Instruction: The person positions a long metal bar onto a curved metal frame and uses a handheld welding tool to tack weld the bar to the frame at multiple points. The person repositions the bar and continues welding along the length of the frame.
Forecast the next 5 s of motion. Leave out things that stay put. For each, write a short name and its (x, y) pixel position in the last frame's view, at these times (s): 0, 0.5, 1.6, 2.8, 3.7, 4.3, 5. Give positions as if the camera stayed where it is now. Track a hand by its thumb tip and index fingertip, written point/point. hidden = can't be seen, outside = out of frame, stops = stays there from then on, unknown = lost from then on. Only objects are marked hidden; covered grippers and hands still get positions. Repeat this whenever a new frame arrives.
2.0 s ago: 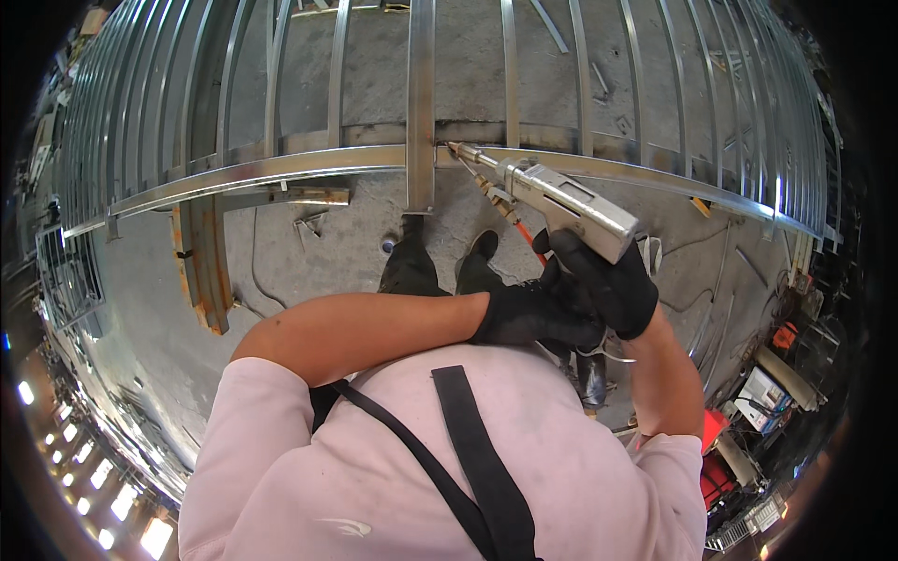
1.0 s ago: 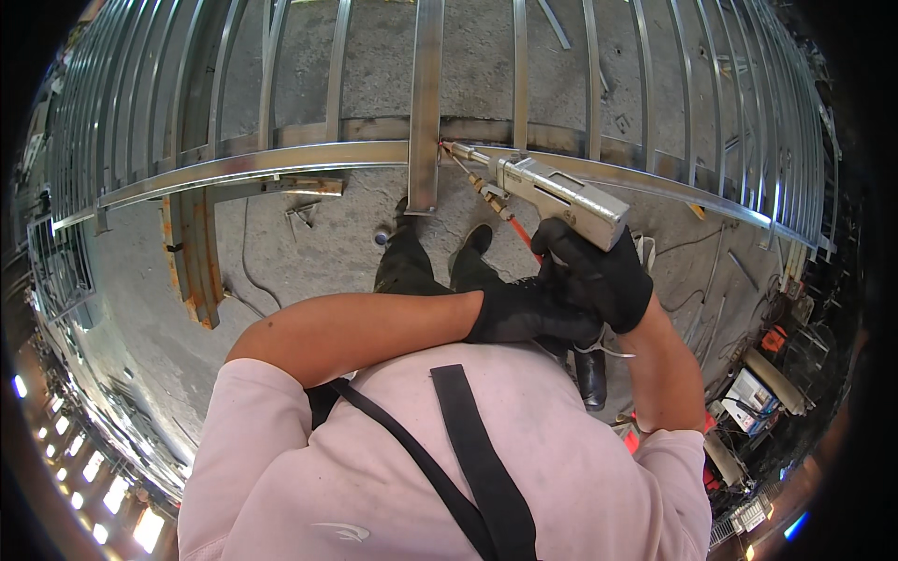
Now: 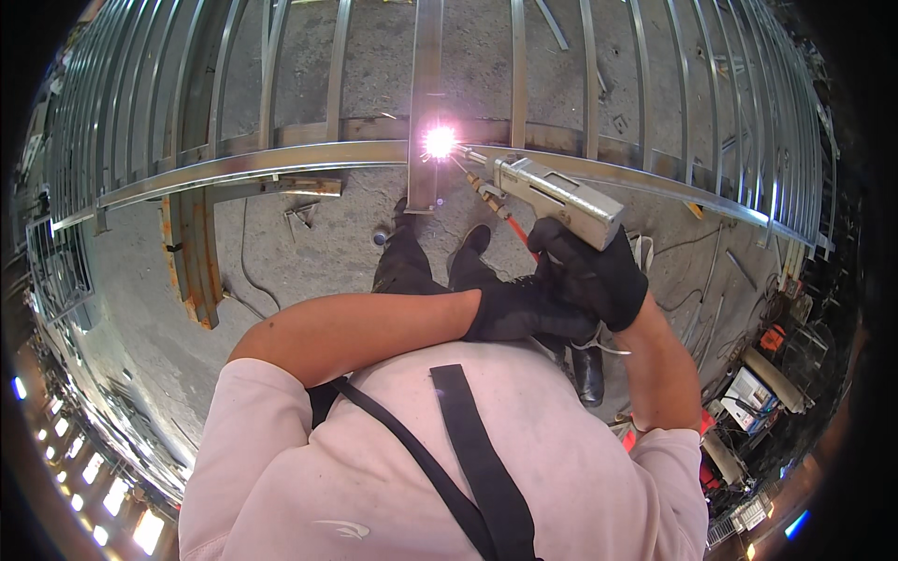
silver handheld welding gun with black hose: (556, 199) (579, 221) (506, 263) (492, 253) (491, 253) (487, 251) (484, 249)
left hand: (554, 242)/(593, 277) (581, 342)/(590, 321) (500, 325)/(515, 310) (487, 320)/(497, 303) (487, 324)/(505, 306) (468, 352)/(492, 308) (459, 356)/(484, 305)
right hand: (542, 232)/(537, 218) (561, 259)/(561, 229) (506, 292)/(508, 263) (490, 273)/(499, 241) stops

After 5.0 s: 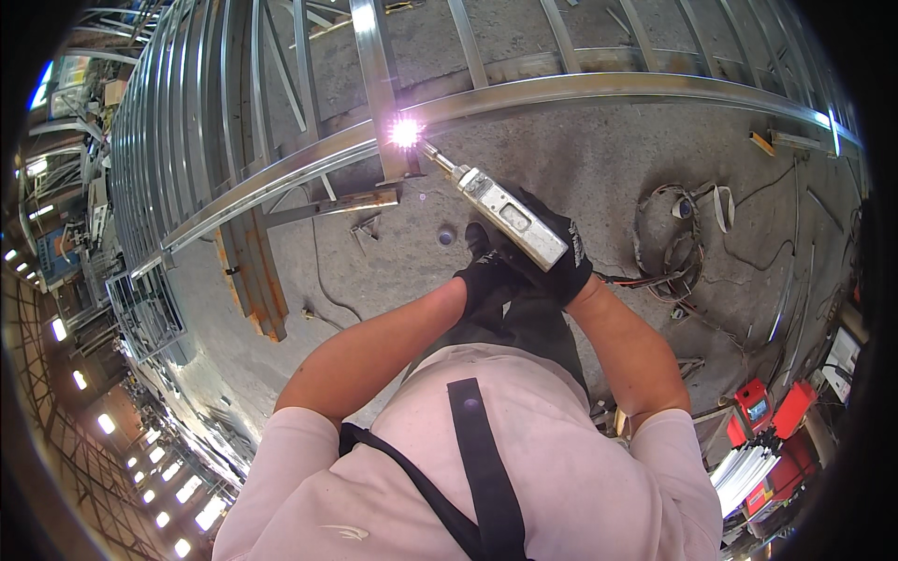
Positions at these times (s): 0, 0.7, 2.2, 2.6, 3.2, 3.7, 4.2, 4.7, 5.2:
silver handheld welding gun with black hose: (507, 217) (506, 214) (509, 211) (539, 221) (466, 222) (128, 317) (115, 269) (399, 549) outside
left hand: (510, 343)/(536, 284) (507, 340)/(534, 282) (513, 330)/(539, 273) (547, 308)/(565, 279) (531, 328)/(546, 295) (227, 359)/(247, 321) (226, 331)/(286, 293) (377, 519)/(400, 510) (429, 554)/(434, 548)
right hand: (497, 238)/(495, 193) (495, 234)/(494, 187) (498, 232)/(494, 187) (518, 247)/(516, 205) (443, 307)/(429, 226) (484, 319)/(471, 302) (499, 323)/(500, 325) (380, 447)/(374, 439) (384, 484)/(371, 481)

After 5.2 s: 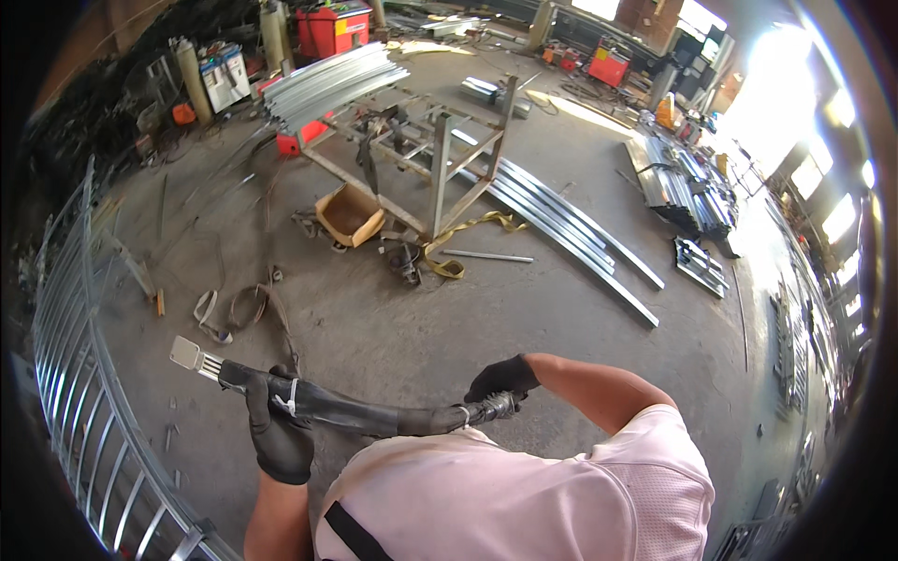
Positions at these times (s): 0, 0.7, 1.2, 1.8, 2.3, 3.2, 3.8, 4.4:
silver handheld welding gun with black hose: (194, 356) (214, 382) (192, 501) (203, 499) (215, 517) (193, 481) (206, 487) (209, 486)
left hand: (253, 377)/(273, 368) (300, 384)/(310, 383) (286, 527)/(285, 496) outside outside outside outside outside
right hand: (471, 398)/(487, 410) (240, 381)/(231, 374) (209, 517)/(210, 505) (228, 520)/(230, 510) (233, 533)/(215, 513) (205, 496)/(199, 480) (215, 500)/(209, 487) (223, 499)/(208, 487)

